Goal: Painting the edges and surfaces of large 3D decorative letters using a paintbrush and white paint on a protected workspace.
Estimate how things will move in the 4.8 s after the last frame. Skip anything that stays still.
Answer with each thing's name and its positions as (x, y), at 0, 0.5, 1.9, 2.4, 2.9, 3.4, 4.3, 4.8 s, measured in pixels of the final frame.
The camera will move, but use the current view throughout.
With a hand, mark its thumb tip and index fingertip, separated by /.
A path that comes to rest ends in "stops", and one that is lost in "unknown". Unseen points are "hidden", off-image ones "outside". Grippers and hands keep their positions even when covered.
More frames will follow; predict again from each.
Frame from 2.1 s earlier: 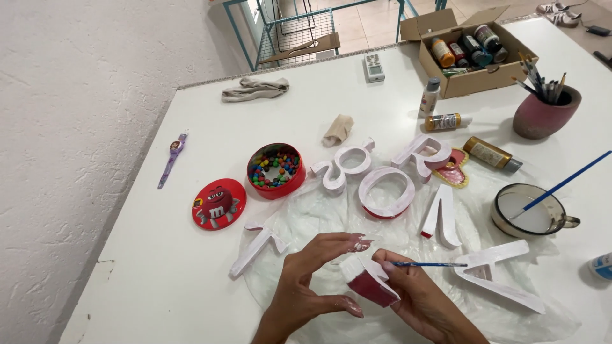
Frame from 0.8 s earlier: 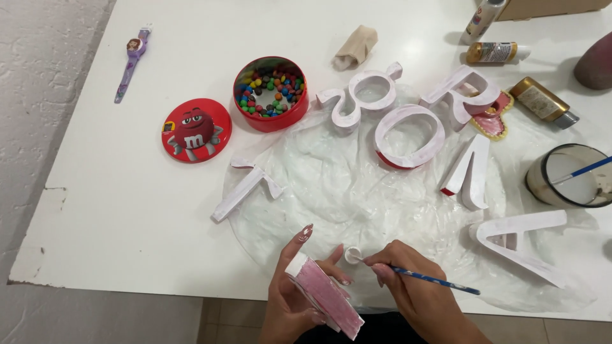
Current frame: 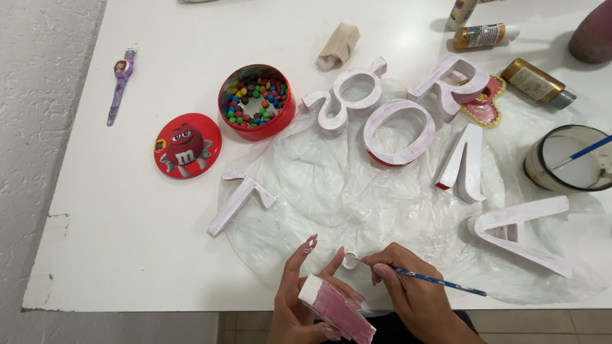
red 3D letter V partly painted white: (337, 310) (329, 299) (338, 290) (338, 288) (340, 290) (338, 291) (334, 300) (332, 300)
paint-stained blue paintbrush: (419, 276) (464, 258) (441, 320) (431, 310) (458, 305) (404, 315) (386, 263) (400, 261)
left hand: (346, 331)/(314, 238) (344, 317)/(308, 230) (346, 308)/(303, 232) (345, 307)/(304, 231) (345, 309)/(304, 231) (349, 301)/(295, 249) (344, 318)/(294, 240) (344, 318)/(294, 239)
right hand: (381, 263)/(364, 262) (444, 257)/(410, 262) (427, 300)/(384, 299) (421, 296)/(377, 291) (434, 288)/(389, 281) (430, 334)/(388, 310) (358, 260)/(363, 264) (374, 257)/(361, 264)

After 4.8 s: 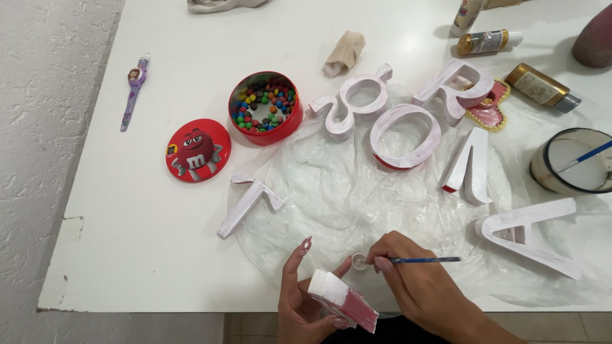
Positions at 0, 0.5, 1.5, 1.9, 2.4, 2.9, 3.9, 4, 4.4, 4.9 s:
red 3D letter V partly painted white: (342, 300) (332, 292) (332, 292) (330, 291) (327, 285) (331, 280) (326, 277) stops
paint-stained blue paintbrush: (409, 261) (442, 316) (424, 313) (436, 323) (433, 323) (419, 320) (433, 325) (428, 328) (441, 323) (475, 301)
left hand: (355, 317)/(304, 240) (343, 308)/(297, 239) (342, 310)/(294, 240) (338, 310)/(295, 241) (338, 302)/(295, 236) (344, 298)/(297, 235) (336, 292)/(294, 235) stops
right hand: (383, 257)/(370, 264) (426, 306)/(386, 297) (424, 309)/(382, 298) (429, 315)/(387, 308) (455, 337)/(400, 312) (420, 325)/(375, 300) (436, 325)/(392, 314) (432, 329)/(389, 319) (428, 312)/(389, 307) (457, 291)/(423, 296)

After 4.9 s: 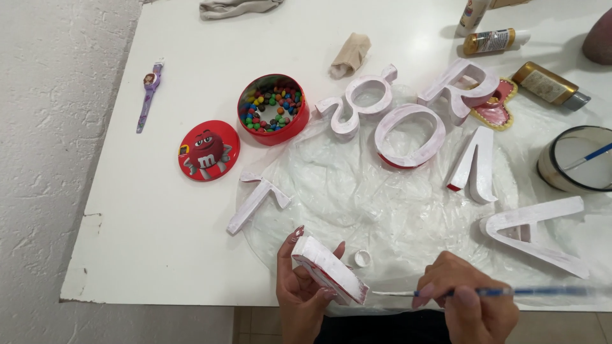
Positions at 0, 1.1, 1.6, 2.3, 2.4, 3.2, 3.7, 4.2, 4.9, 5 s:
paint-stained blue paintbrush: (473, 292) (447, 314) (474, 326) (466, 254) (472, 280) (443, 308) (453, 312) (441, 304) (456, 286) (466, 289)
right hand: (456, 283)/(423, 288) (446, 315)/(408, 301) (465, 316)/(424, 312) (446, 255)/(419, 270) (449, 274)/(414, 269) (425, 303)/(383, 288) (424, 301)/(385, 286) (415, 295)/(382, 284) (421, 275)/(384, 268) (423, 275)/(389, 274)

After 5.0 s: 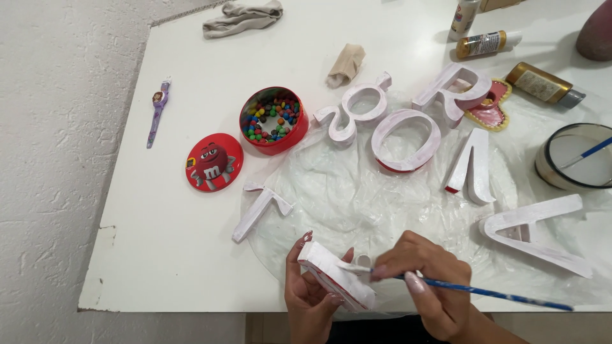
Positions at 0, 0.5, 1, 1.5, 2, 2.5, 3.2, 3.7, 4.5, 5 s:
red 3D letter V partly painted white: (336, 276) (332, 275) (331, 275) (331, 276) (332, 278) (321, 276) (336, 281) (338, 270) (353, 275) (366, 266)
paint-stained blue paintbrush: (454, 287) (482, 297) (454, 321) (465, 327) (457, 262) (477, 259) (410, 271) (455, 302) (498, 273) (491, 273)
left hand: (345, 290)/(306, 236) (342, 288)/(303, 235) (341, 289)/(300, 235) (344, 288)/(302, 236) (343, 294)/(305, 237) (334, 291)/(295, 239) (343, 296)/(307, 241) (344, 292)/(301, 241) (328, 284)/(339, 282) (344, 266)/(351, 271)
right hand: (412, 274)/(381, 274) (436, 284)/(405, 294) (445, 309)/(408, 305) (464, 313)/(426, 314) (439, 257)/(423, 277) (438, 254)/(420, 267) (377, 264)/(375, 266) (449, 301)/(420, 281) (523, 286)/(492, 269) (517, 283)/(485, 270)

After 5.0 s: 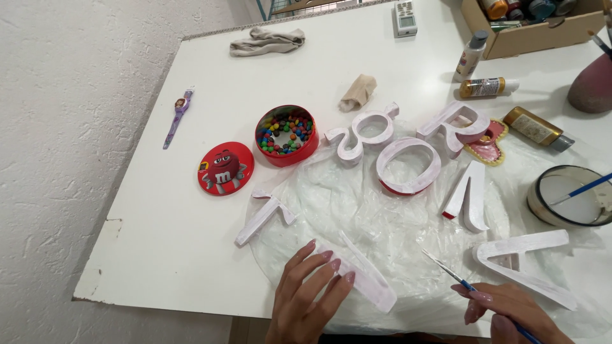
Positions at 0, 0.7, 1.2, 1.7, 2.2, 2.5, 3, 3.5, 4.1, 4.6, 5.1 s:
red 3D letter V partly painted white: (363, 274) (381, 240) (378, 240) (376, 233) (375, 233) (374, 234) (372, 231) (372, 231) (372, 231) (370, 226) (374, 231)
paint-stained blue paintbrush: (480, 296) (499, 287) (494, 263) (463, 246) (451, 250) (443, 246) (454, 262) (369, 291) (402, 302) (476, 284) (435, 259)
left hand: (343, 271)/(350, 274) (367, 239)/(368, 210) (348, 244)/(352, 234) (348, 254)/(350, 231) (344, 255)/(346, 232) (344, 255)/(346, 232) (343, 253)/(344, 229) (356, 280)/(348, 258) (358, 270)/(350, 264) (348, 261)/(348, 234) (352, 257)/(349, 230)
right hand: (504, 308)/(475, 292) (517, 293)/(483, 269) (478, 255)/(475, 251) (449, 244)/(438, 242) (431, 242)/(420, 241) (420, 239)/(412, 236) (446, 254)/(438, 253) (368, 298)/(372, 297) (389, 293)/(388, 292) (448, 274)/(442, 267) (407, 256)/(396, 255)

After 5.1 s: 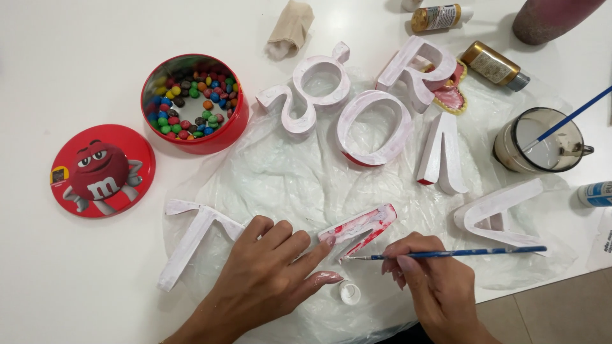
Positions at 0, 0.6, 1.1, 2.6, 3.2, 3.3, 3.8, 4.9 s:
paint-stained blue paintbrush: (444, 253) (445, 268) (488, 256) (394, 287) (417, 257) (447, 228) (420, 235) (433, 236)
left hand: (342, 275)/(330, 239) (343, 275)/(330, 240) (344, 275)/(333, 239) (347, 278)/(340, 241) (348, 279)/(342, 243) (348, 280)/(343, 242) (350, 280)/(346, 240) (351, 281)/(343, 244)
right hand: (409, 255)/(391, 254) (402, 261)/(391, 255) (430, 247)/(419, 243) (378, 254)/(379, 252) (379, 245)/(374, 243) (407, 225)/(398, 225) (385, 232)/(380, 233) (397, 230)/(394, 236)

